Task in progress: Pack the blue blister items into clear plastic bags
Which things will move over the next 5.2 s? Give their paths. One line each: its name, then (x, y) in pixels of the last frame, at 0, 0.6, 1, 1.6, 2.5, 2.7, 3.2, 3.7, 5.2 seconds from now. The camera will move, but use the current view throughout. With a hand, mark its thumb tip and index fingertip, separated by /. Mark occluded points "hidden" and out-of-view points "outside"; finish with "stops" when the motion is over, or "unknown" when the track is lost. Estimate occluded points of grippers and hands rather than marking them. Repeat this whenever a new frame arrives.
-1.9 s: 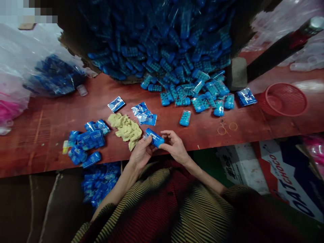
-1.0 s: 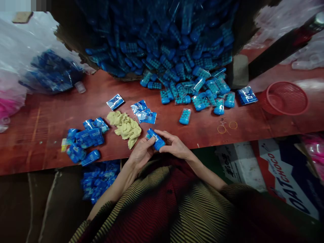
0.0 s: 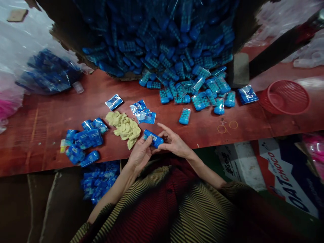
right hand: (157, 147)/(156, 123) (158, 148)/(155, 124) (157, 149)/(154, 126) (157, 145)/(155, 130) (159, 141)/(157, 135) (159, 139)/(156, 135) (157, 143)/(155, 137) (160, 139)/(156, 136) (156, 140)/(154, 133)

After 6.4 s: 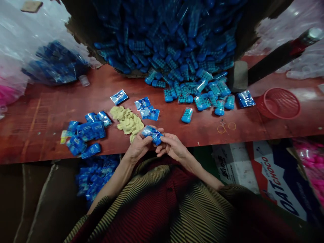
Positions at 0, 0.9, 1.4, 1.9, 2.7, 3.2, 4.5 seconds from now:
blue pack in printed sleeve: (152, 135) (143, 140) (142, 143) (145, 144) (149, 145) (147, 145) (148, 141)
left hand: (154, 137)/(155, 129) (152, 137)/(150, 136) (149, 140)/(151, 136) (146, 136)/(145, 136) (144, 138)/(145, 137) (148, 144)/(152, 133) (152, 137)/(153, 136)
right hand: (160, 137)/(158, 139) (152, 145)/(153, 143) (154, 141)/(151, 143) (150, 145)/(152, 145) (153, 145)/(155, 147) (155, 142)/(153, 148) (152, 144)/(152, 148)

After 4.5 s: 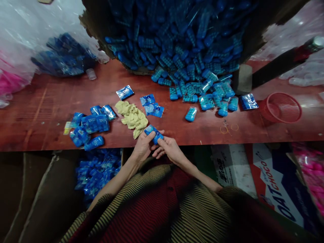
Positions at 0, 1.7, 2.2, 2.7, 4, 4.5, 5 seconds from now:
blue pack in printed sleeve: (154, 134) (150, 132) (134, 132) (66, 104) stops
left hand: (157, 131)/(157, 131) (151, 128)/(153, 129) (122, 128)/(121, 126) (131, 125)/(123, 114) (152, 112)/(149, 115) (151, 111)/(150, 114) (148, 108)/(147, 110)
right hand: (156, 138)/(155, 143) (152, 141)/(152, 137) (146, 138)/(145, 143) (133, 124)/(136, 120) (155, 110)/(154, 108) (154, 107)/(155, 114) (156, 108)/(152, 107)

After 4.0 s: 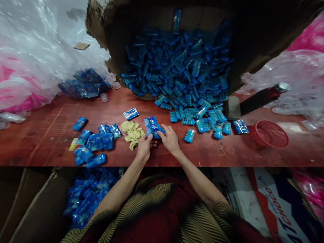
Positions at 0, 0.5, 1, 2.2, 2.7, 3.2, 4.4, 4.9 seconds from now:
blue blister item with teal dots: (189, 136) (189, 136) (189, 136) (189, 136) (189, 136) (189, 136) (168, 141) (168, 141)
right hand: (158, 132)/(157, 129) (156, 128)/(158, 135) (158, 129)/(155, 128) (162, 127)/(160, 126) (159, 133)/(162, 139) (167, 131)/(164, 135) (171, 144)/(168, 136) (170, 146)/(167, 138)

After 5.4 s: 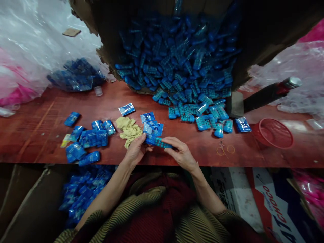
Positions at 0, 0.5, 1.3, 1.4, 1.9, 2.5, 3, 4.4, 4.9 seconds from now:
blue blister item with teal dots: (162, 143) (159, 144) (156, 148) (158, 148) (159, 148) (162, 146) (159, 143) (159, 142) (160, 140)
blue printed plastic sleeve: (151, 140) (153, 140) (154, 144) (155, 144) (156, 145) (158, 144) (155, 142) (158, 138) (160, 137)
left hand: (148, 134)/(149, 137) (152, 136)/(150, 135) (153, 141)/(154, 136) (154, 143)/(155, 137) (158, 147)/(162, 143) (162, 146)/(165, 143) (158, 142)/(161, 141) (158, 144)/(160, 147) (156, 151)/(157, 148)
right hand: (166, 149)/(161, 141) (159, 150)/(158, 139) (158, 156)/(159, 133) (159, 154)/(158, 134) (162, 155)/(160, 136) (166, 148)/(164, 135) (163, 146)/(160, 137) (163, 143)/(163, 145) (164, 143)/(165, 146)

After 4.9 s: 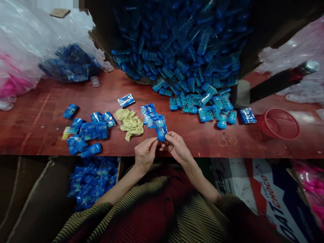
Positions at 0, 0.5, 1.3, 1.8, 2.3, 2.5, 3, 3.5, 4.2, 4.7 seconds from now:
blue blister item with teal dots: (161, 132) (161, 132) (161, 132) (157, 134) (157, 138) (157, 139) stops
blue printed plastic sleeve: (160, 128) (161, 130) (160, 129) (156, 131) (156, 135) (156, 137) (156, 140) (157, 138) (155, 142) (155, 140)
left hand: (156, 143)/(158, 139) (157, 144)/(159, 147) (159, 142)/(158, 142) (150, 134)/(149, 127) (148, 129)/(148, 133) (148, 130)/(147, 134) (148, 131)/(147, 135) (151, 133)/(150, 131) (147, 134)/(146, 139) (144, 132)/(146, 131)
right hand: (165, 135)/(165, 137) (165, 135)/(165, 138) (165, 136)/(165, 138) (162, 139)/(162, 137) (162, 139)/(161, 139) (162, 140)/(160, 140) (160, 145)/(160, 143) (163, 141)/(161, 139) (158, 147)/(158, 140) (162, 142)/(159, 140)

